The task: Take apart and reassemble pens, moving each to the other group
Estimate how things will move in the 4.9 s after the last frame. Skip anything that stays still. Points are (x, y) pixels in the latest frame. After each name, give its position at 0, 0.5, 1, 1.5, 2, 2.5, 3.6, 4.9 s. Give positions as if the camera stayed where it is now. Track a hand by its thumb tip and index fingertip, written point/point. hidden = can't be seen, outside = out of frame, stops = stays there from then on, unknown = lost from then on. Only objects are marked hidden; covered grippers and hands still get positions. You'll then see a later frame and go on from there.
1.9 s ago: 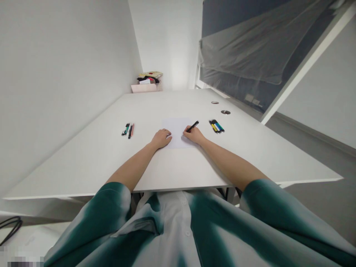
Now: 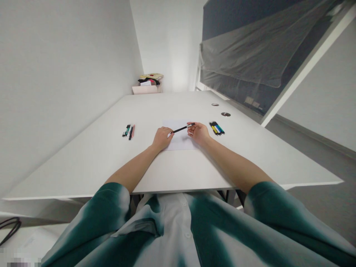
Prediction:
black pen: (183, 128) (182, 127) (178, 134) (178, 139) (182, 133) (210, 126) (211, 126) (212, 128)
left hand: (173, 134)/(174, 134) (171, 132)/(172, 132) (168, 134)/(169, 133) (171, 135)/(172, 132) (169, 134)/(170, 125) (167, 134)/(170, 130) (168, 135)/(170, 132) (165, 135)/(163, 133)
right hand: (193, 123)/(187, 125) (194, 119)/(187, 125) (183, 138)/(179, 136) (180, 141)/(177, 140) (185, 137)/(181, 135) (211, 128)/(211, 127) (212, 129)/(211, 128) (189, 134)/(189, 132)

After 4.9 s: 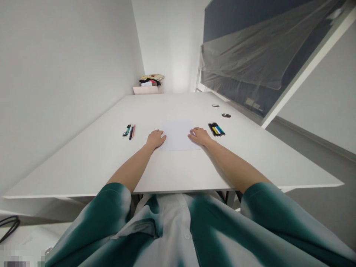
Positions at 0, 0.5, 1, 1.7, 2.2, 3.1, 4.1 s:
pink pen: (133, 131) (133, 131) (133, 131) (137, 129) (146, 130) (156, 123) (177, 132)
left hand: (165, 136)/(163, 133) (165, 136)/(163, 133) (156, 132)/(152, 128) (142, 133)/(140, 128) (144, 133)/(144, 131) (155, 128)/(158, 125) (164, 133)/(164, 126)

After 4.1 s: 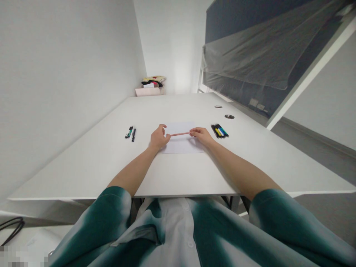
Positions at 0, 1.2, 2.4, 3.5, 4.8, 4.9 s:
left hand: (166, 135)/(166, 128) (169, 136)/(171, 136) (170, 135)/(168, 135) stops

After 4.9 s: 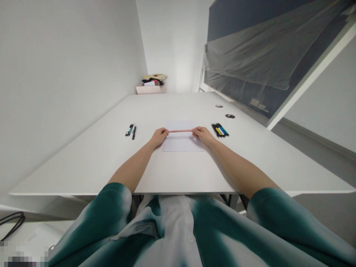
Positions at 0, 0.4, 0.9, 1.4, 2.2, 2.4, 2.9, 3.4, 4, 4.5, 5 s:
right hand: (190, 130)/(192, 134) (190, 129)/(192, 134) (189, 129)/(192, 134) (189, 129)/(191, 135) (188, 134)/(188, 134) (186, 134)/(184, 135) (183, 135)/(182, 137) (183, 135)/(182, 137) (186, 135)/(185, 136) (186, 135)/(185, 137) (187, 138)/(185, 136)

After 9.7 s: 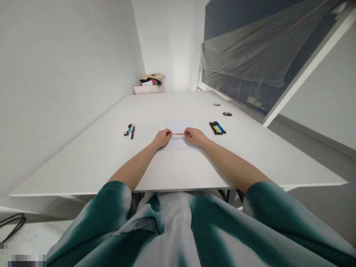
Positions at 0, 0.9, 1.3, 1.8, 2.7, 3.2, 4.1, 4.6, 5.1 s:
pink pen: (180, 134) (183, 134) (182, 133) (182, 134) (182, 133) (197, 126) (181, 134) stops
thin dark ink refill: hidden hidden hidden hidden hidden (173, 130) (180, 138) stops
right hand: (186, 136)/(184, 135) (188, 136)/(186, 134) (187, 136)/(185, 134) (187, 136)/(185, 134) (187, 135)/(185, 134) (199, 129)/(196, 127) (183, 138)/(182, 137) stops

